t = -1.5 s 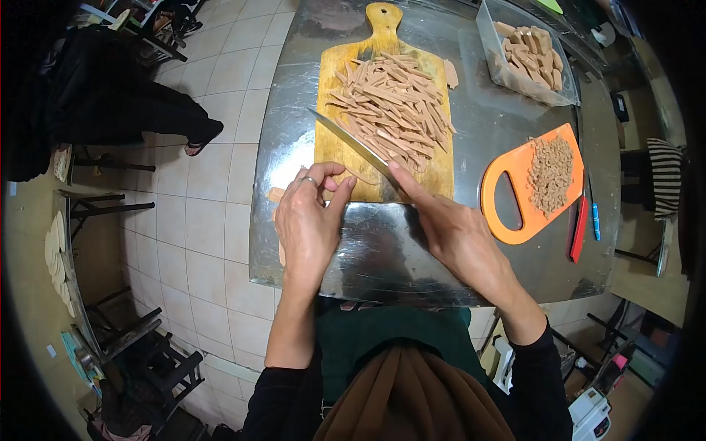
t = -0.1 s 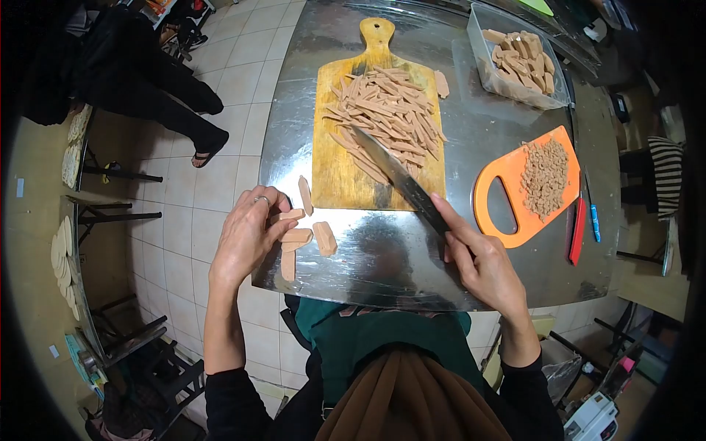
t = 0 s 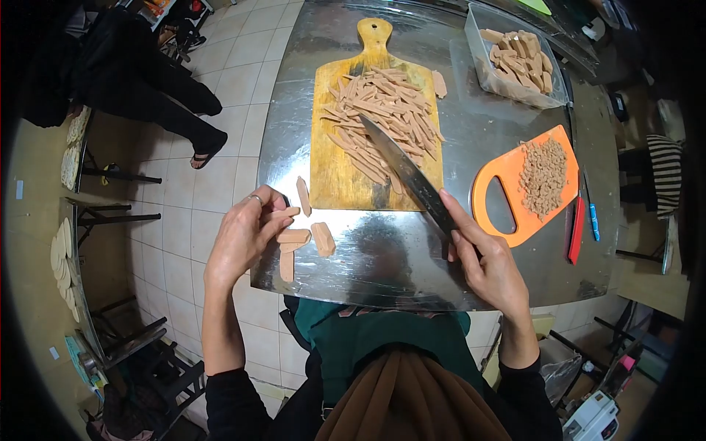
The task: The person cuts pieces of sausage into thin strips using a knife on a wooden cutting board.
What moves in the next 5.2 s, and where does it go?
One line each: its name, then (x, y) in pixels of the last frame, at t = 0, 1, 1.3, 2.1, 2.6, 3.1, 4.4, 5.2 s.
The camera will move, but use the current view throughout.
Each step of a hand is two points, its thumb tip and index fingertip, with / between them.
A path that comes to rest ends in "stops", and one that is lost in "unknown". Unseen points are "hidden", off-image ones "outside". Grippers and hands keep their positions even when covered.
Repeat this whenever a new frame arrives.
large kitchen knife: (410, 176) (366, 189) (362, 187) (350, 178) (351, 185) (340, 165) (377, 138) (368, 179)
sausage slice: (286, 213) (349, 188) (348, 187) (348, 187) (346, 186) (344, 186) (342, 167) hidden
left hand: (290, 221)/(277, 211) (347, 196)/(333, 179) (348, 195)/(337, 180) (348, 196)/(339, 185) (343, 198)/(339, 189) (345, 198)/(338, 188) (333, 197)/(328, 186) (294, 197)/(287, 190)
right hand: (456, 237)/(443, 191) (439, 257)/(408, 206) (444, 257)/(404, 204) (426, 243)/(389, 188) (427, 253)/(386, 197) (408, 224)/(376, 170) (426, 198)/(407, 148) (424, 232)/(402, 184)

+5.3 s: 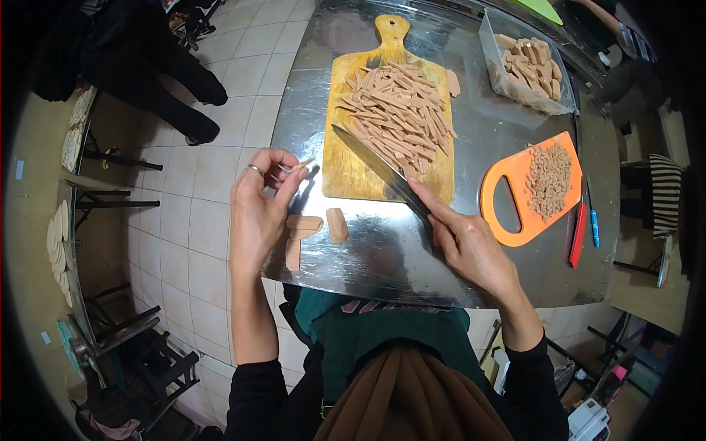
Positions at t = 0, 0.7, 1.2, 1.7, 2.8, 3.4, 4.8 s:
large kitchen knife: (382, 168) (372, 166) (364, 165) (353, 151) (350, 147) (350, 162) (379, 166)
pointed sausage slice: (303, 165) (354, 168) (353, 171) (354, 172) (352, 173) (352, 176) hidden
left hand: (300, 171)/(292, 165) (348, 186)/(338, 163) (358, 185)/(344, 158) (357, 188)/(345, 162) (357, 188)/(345, 167) (353, 187)/(344, 168) (334, 238)/(316, 207)
right hand: (436, 226)/(415, 177) (437, 234)/(413, 178) (434, 241)/(403, 181) (412, 214)/(383, 155) (409, 204)/(382, 148) (416, 237)/(386, 176) (433, 226)/(412, 174)

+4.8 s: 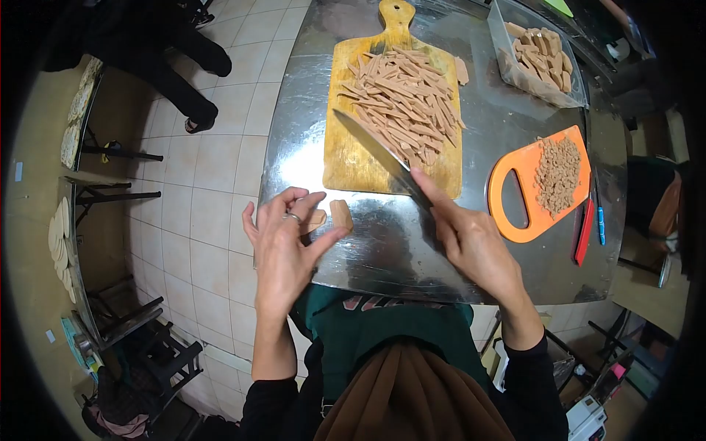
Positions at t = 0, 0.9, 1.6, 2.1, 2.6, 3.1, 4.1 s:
large kitchen knife: (384, 158) (391, 156) (386, 147) (378, 156) (359, 138) (369, 150) (377, 144)
sausage slice: (316, 218) (346, 172) (370, 158) (367, 159) (367, 160) (366, 163) (361, 156)
left hand: (337, 233)/(317, 199) (364, 168)/(346, 159) (373, 180)/(353, 156) (369, 177)/(355, 152) (367, 177)/(354, 153) (366, 175)/(355, 156) (355, 170)/(346, 159)
right hand: (440, 221)/(419, 167) (443, 217)/(426, 166) (443, 221)/(426, 161) (439, 245)/(417, 181) (418, 214)/(391, 151) (425, 237)/(407, 170) (432, 221)/(413, 154)

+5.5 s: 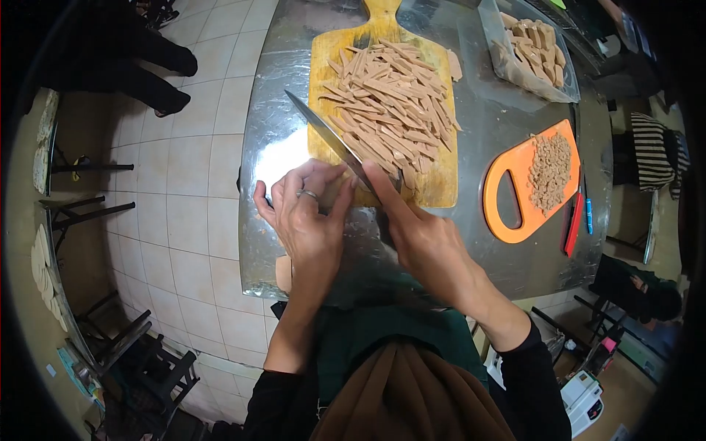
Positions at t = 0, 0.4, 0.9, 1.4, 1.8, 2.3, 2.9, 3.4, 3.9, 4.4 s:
large kitchen knife: (342, 150) (368, 125) (361, 189) (372, 168) (360, 179) (354, 183) (358, 181) (344, 175) (342, 173) (323, 160)
sausage slice: hidden (336, 231) (345, 228) (350, 197) (346, 190) stops
left hand: (349, 185)/(340, 169) (333, 185)/(324, 171) (345, 235)/(332, 220) (336, 191)/(342, 177) (347, 205)/(331, 180) (344, 210)/(332, 183) (348, 203)/(334, 179) stops
right hand: (400, 218)/(373, 163) (427, 206)/(409, 140) (422, 253)/(400, 195) (429, 244)/(411, 185) (424, 252)/(404, 195) (419, 265)/(400, 200) (432, 260)/(407, 199) (426, 257)/(389, 197) (421, 251)/(390, 191) (395, 230)/(363, 169)

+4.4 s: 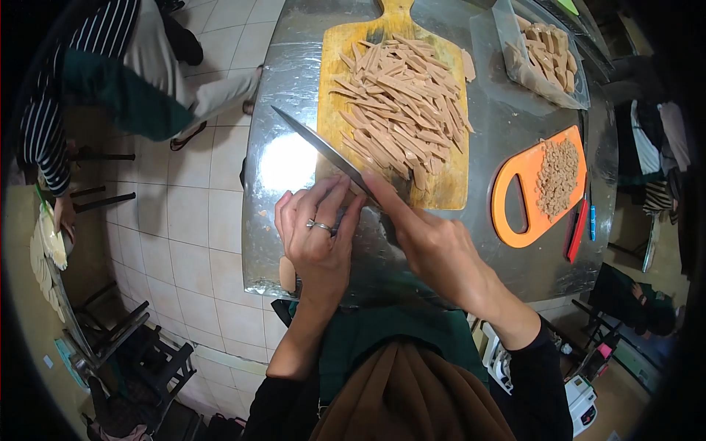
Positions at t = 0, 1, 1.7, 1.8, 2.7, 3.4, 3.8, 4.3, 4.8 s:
large kitchen knife: (333, 157) (331, 161) (363, 193) (363, 195) (383, 168) (381, 162) (370, 172) (348, 145) (358, 162)
sausage slice: hidden hidden (311, 240) (310, 237) (354, 182) (361, 178) stops
left hand: (356, 201)/(345, 180) (353, 203)/(345, 185) (299, 222)/(286, 199) (301, 232)/(285, 212) (350, 185)/(326, 164) (361, 188)/(344, 165) (359, 189)/(340, 162) stops
right hand: (404, 231)/(375, 168) (404, 231)/(371, 174) (429, 254)/(406, 204) (426, 252)/(402, 202) (437, 239)/(423, 182) (438, 245)/(427, 186) (434, 267)/(419, 202) (413, 224)/(390, 160) (426, 261)/(404, 190)

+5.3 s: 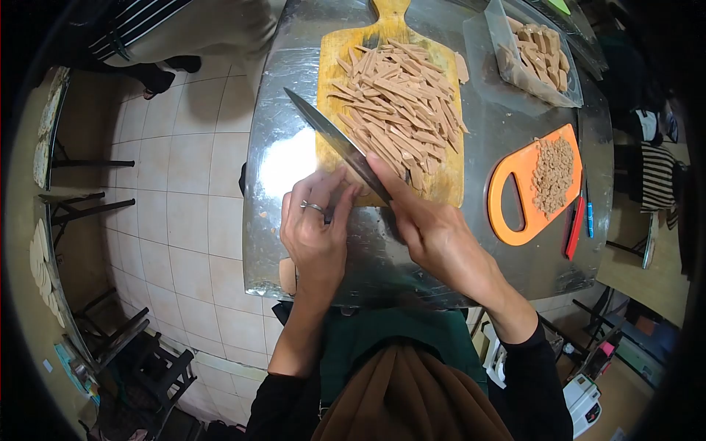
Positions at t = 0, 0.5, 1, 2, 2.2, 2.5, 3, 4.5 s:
large kitchen knife: (342, 144) (350, 162) (333, 140) (333, 152) (327, 146) (376, 127) (373, 187) (449, 182)
left hand: (352, 192)/(339, 171) (349, 192)/(340, 172) (349, 193)/(340, 173) (348, 193)/(340, 177) (349, 193)/(342, 178) (350, 184)/(341, 170) (298, 258)/(289, 237) (393, 191)/(402, 182)
right hand: (403, 214)/(379, 153) (420, 255)/(393, 186) (395, 207)/(367, 146) (408, 243)/(378, 181) (390, 213)/(366, 157) (431, 194)/(411, 132) (430, 250)/(414, 196) (470, 260)/(480, 199)

